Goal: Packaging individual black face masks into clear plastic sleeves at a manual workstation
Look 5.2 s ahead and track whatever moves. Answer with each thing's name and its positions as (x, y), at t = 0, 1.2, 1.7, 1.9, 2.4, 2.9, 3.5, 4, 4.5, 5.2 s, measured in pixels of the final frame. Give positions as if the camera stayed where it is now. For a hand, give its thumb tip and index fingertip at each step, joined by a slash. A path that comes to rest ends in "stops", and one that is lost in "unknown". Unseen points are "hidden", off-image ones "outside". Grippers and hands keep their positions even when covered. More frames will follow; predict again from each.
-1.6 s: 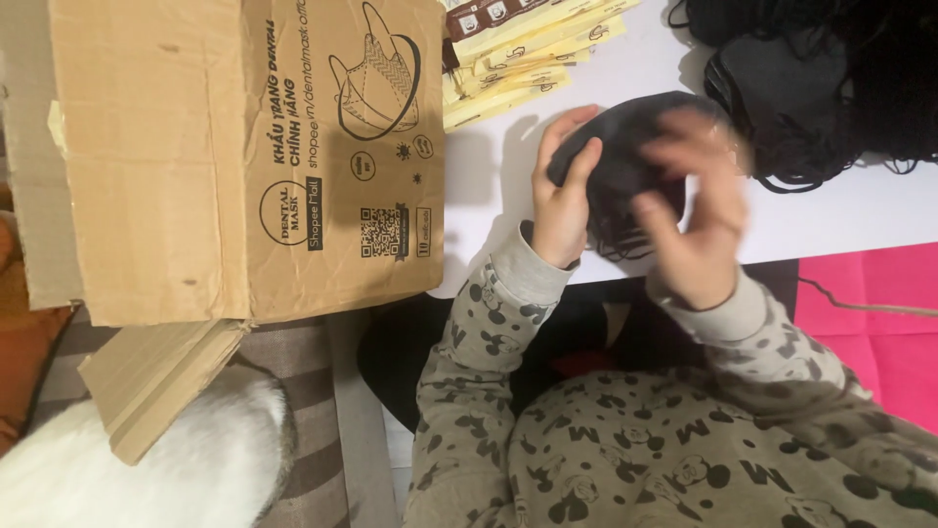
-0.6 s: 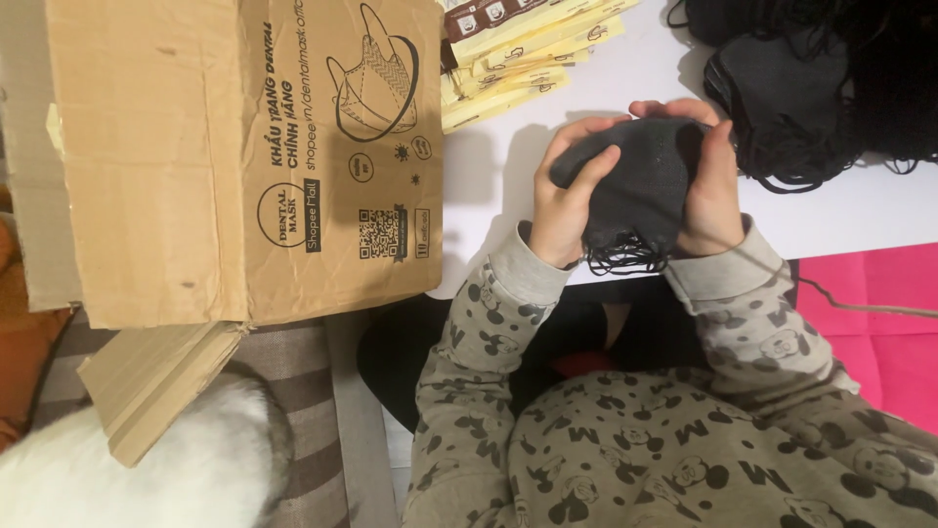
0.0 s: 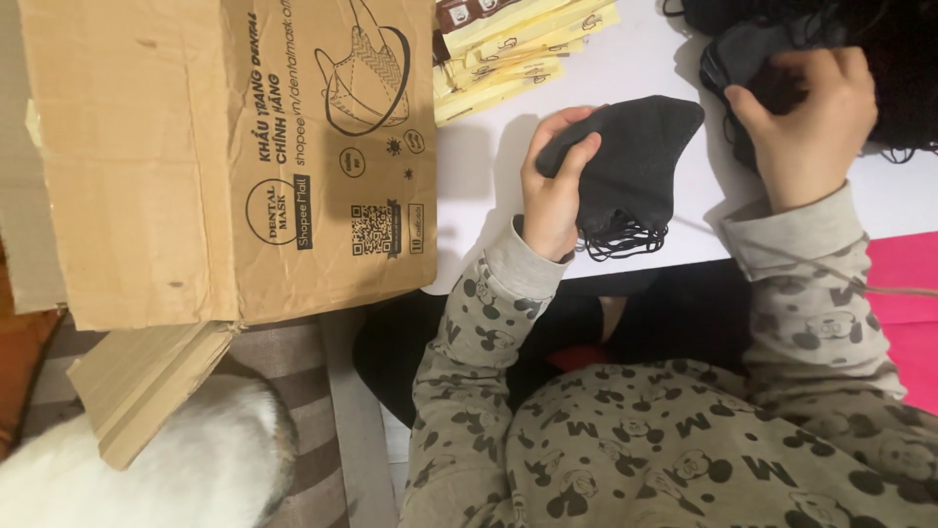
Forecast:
stack of black face masks: (627, 166) (600, 156) (612, 155) (614, 154) (634, 174) (630, 182) (630, 166) (633, 166) (631, 167) (593, 158)
black face mask: (759, 62) (643, 137) (634, 142) (630, 143) hidden hidden hidden hidden hidden hidden
black face mask: hidden (767, 80) (767, 80) (767, 80) (767, 80) (767, 80) (754, 65) (755, 63) (756, 71) (651, 141)
left hand: (594, 145)/(587, 117) (586, 140)/(587, 109) (556, 122)/(582, 107) (588, 130)/(584, 109) (601, 152)/(601, 125) (606, 156)/(604, 127) (598, 148)/(590, 114) (604, 148)/(596, 115) (603, 149)/(596, 116) (601, 134)/(595, 110)
right hand: (740, 92)/(782, 67) (605, 184)/(599, 160) (575, 200)/(575, 166) (604, 214)/(596, 180) (705, 151)/(688, 85) (721, 136)/(672, 126) (740, 97)/(772, 72) (752, 82)/(762, 77) (765, 83)/(777, 78) (625, 184)/(632, 196)

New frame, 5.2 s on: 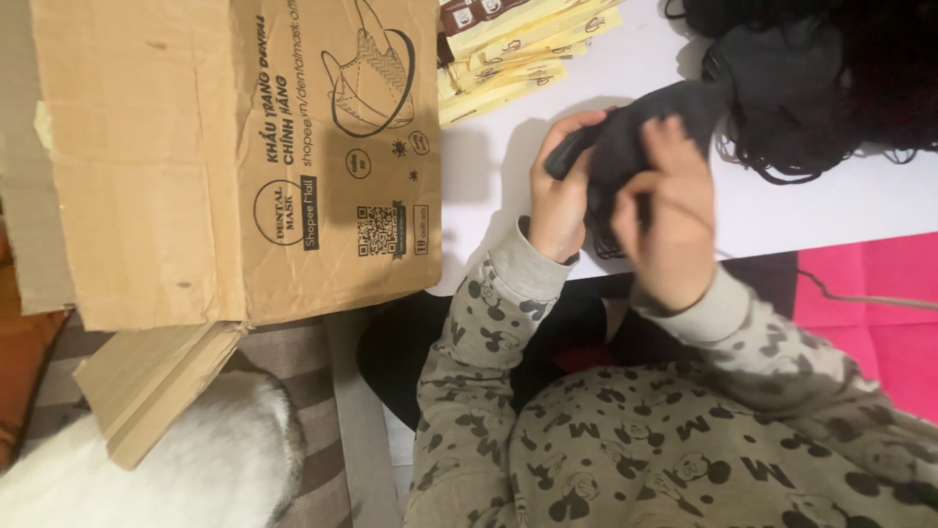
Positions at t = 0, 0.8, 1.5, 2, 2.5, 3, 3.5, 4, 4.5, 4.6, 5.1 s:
stack of black face masks: (596, 158) (640, 166) (642, 185) (638, 168) (637, 167) (638, 169) (639, 169) (606, 156) (617, 155) (630, 162) (644, 182)
black face mask: hidden (785, 73) (785, 73) (763, 70) (763, 64) (762, 67) (783, 100) (648, 147) (638, 143) hidden hidden
left hand: (605, 134)/(599, 110) (600, 144)/(601, 120) (622, 161)/(618, 130) (611, 150)/(602, 117) (610, 149)/(601, 116) (610, 149)/(601, 118) (610, 152)/(603, 121) (592, 136)/(594, 110) (593, 124)/(590, 101) (592, 131)/(590, 106) (618, 156)/(618, 125)
right hand: (629, 184)/(635, 196) (713, 142)/(759, 69) (717, 146)/(679, 119) (734, 101)/(769, 69) (748, 87)/(764, 81) (754, 102)/(764, 98) (790, 158)/(804, 154) (606, 190)/(599, 182) (619, 212)/(615, 172) (676, 186)/(719, 126) (716, 144)/(685, 122)

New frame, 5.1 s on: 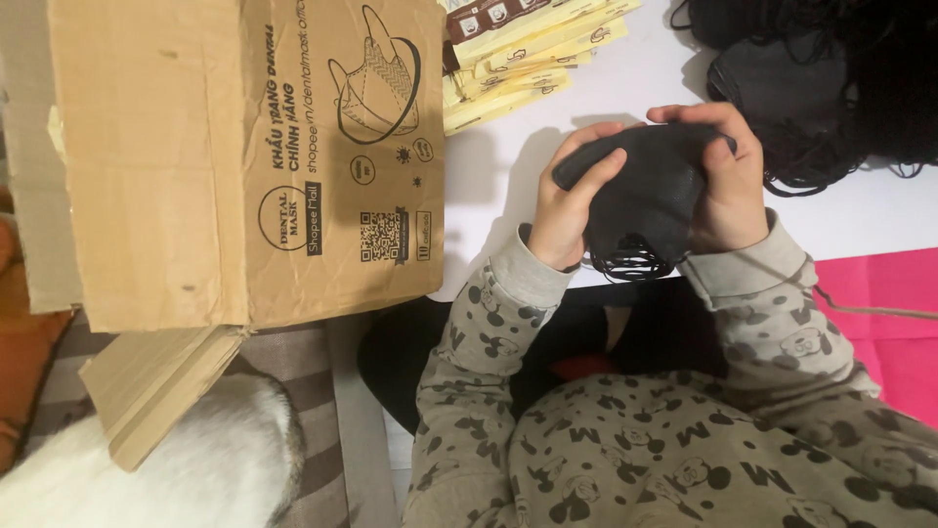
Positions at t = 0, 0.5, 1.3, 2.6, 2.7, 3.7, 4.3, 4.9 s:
stack of black face masks: (643, 188) (642, 179) (640, 177) (603, 159) (603, 156) (625, 174) (632, 177) (631, 169)
black face mask: (781, 91) (760, 81) (759, 75) (651, 151) (645, 148) (652, 167) (644, 170) hidden
black face mask: hidden hidden hidden (777, 86) (777, 86) (777, 86) (777, 86) (762, 74)
left hand: (618, 161)/(618, 131) (615, 158)/(610, 126) (612, 153)/(608, 123) (599, 135)/(591, 114) (596, 133)/(588, 112) (606, 151)/(600, 121) (613, 160)/(607, 118) (605, 160)/(594, 119)
right hand: (715, 151)/(684, 129) (740, 112)/(768, 71) (740, 93)/(760, 73) (629, 196)/(637, 199) (607, 203)/(613, 203) (709, 132)/(717, 114) (685, 136)/(708, 124) (748, 104)/(773, 87)

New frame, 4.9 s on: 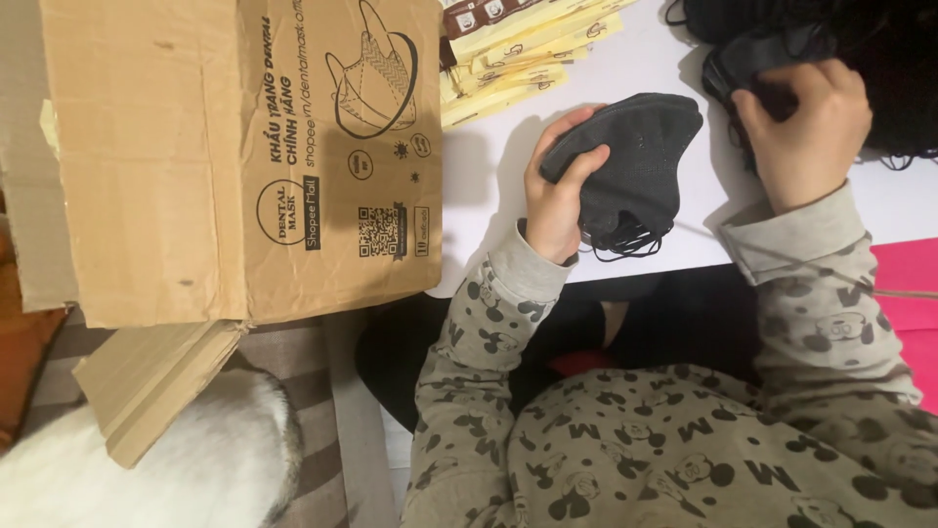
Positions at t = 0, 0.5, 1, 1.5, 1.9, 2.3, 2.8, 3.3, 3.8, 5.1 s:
stack of black face masks: (629, 164) (628, 165) (626, 164) (608, 152) (614, 155) (612, 157) (604, 156) (611, 163) (619, 171) (593, 142)
black face mask: (759, 69) (760, 73) (769, 84) (652, 153) (655, 151) (650, 153) (641, 148) (642, 155) (669, 154) (646, 132)
left hand: (603, 156)/(591, 115) (602, 156)/(592, 114) (599, 155)/(590, 114) (592, 133)/(588, 111) (611, 139)/(604, 119) (592, 135)/(602, 122) (587, 133)/(598, 120) (594, 150)/(602, 129) (613, 160)/(599, 121) (600, 147)/(586, 96)
right hand: (746, 99)/(770, 83) (787, 97)/(788, 77) (738, 135)/(731, 132) (620, 187)/(614, 186) (611, 189)/(606, 174) (618, 182)/(623, 181) (614, 178)/(612, 168) (674, 159)/(672, 158) (735, 137)/(761, 134) (622, 193)/(617, 182)

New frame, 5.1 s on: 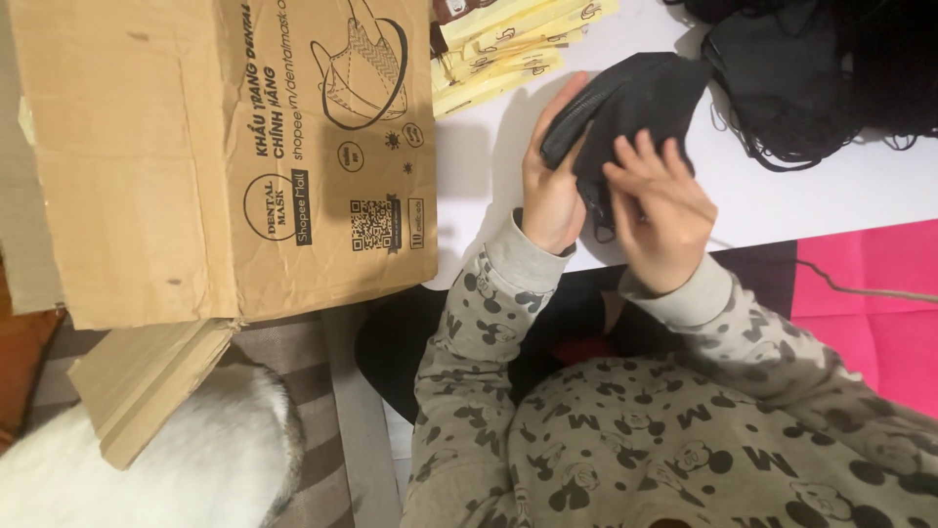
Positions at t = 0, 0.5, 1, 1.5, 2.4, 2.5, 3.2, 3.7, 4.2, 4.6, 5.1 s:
stack of black face masks: (586, 129) (613, 125) (639, 157) (626, 144) (628, 149) (628, 145) (623, 148) (600, 139) (608, 137) (624, 137) (624, 140)
black face mask: (775, 65) (775, 65) (775, 65) (775, 65) (767, 50) (762, 46) (796, 69) (629, 121) (634, 120) hidden hidden
black face mask: hidden hidden hidden hidden hidden hidden hidden (779, 67) (779, 67) (758, 59) (758, 55)
left hand: (593, 134)/(579, 81) (590, 131)/(569, 88) (605, 143)/(601, 103) (599, 131)/(588, 104) (600, 130)/(595, 108) (599, 129)/(596, 111) (596, 131)/(572, 88) (567, 116)/(580, 88) (589, 128)/(583, 86) (578, 120)/(571, 89) (581, 121)/(574, 92)
right hand: (616, 181)/(611, 170) (626, 190)/(619, 160) (730, 122)/(685, 69) (752, 66)/(784, 34) (726, 74)/(764, 41) (730, 69)/(764, 41) (745, 125)/(760, 129) (597, 186)/(604, 169) (595, 203)/(593, 161) (732, 98)/(767, 69) (757, 79)/(766, 75)

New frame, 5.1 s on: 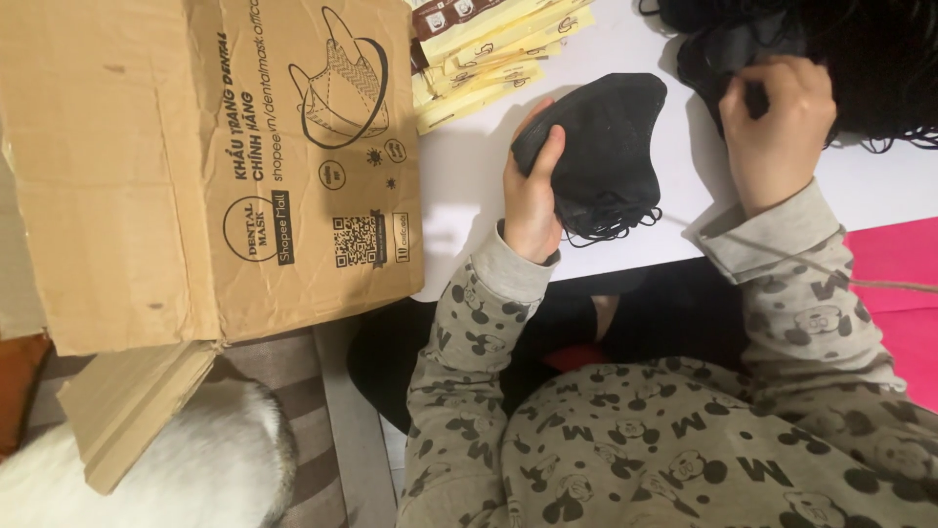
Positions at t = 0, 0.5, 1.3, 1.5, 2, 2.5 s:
stack of black face masks: (602, 151) (602, 154) (589, 147) (598, 149) (616, 175) (617, 183)
black face mask: (733, 62) (738, 61) (616, 135) (613, 137) hidden hidden
left hand: (557, 134)/(553, 104) (560, 136)/(555, 104) (567, 136)/(561, 95) (543, 125)/(559, 89) (578, 150)/(581, 116) (588, 160)/(575, 137)
right hand: (735, 85)/(743, 80) (772, 89)/(780, 76) (596, 195)/(578, 160) (580, 222)/(575, 161) (703, 124)/(665, 54) (683, 115)/(663, 128)

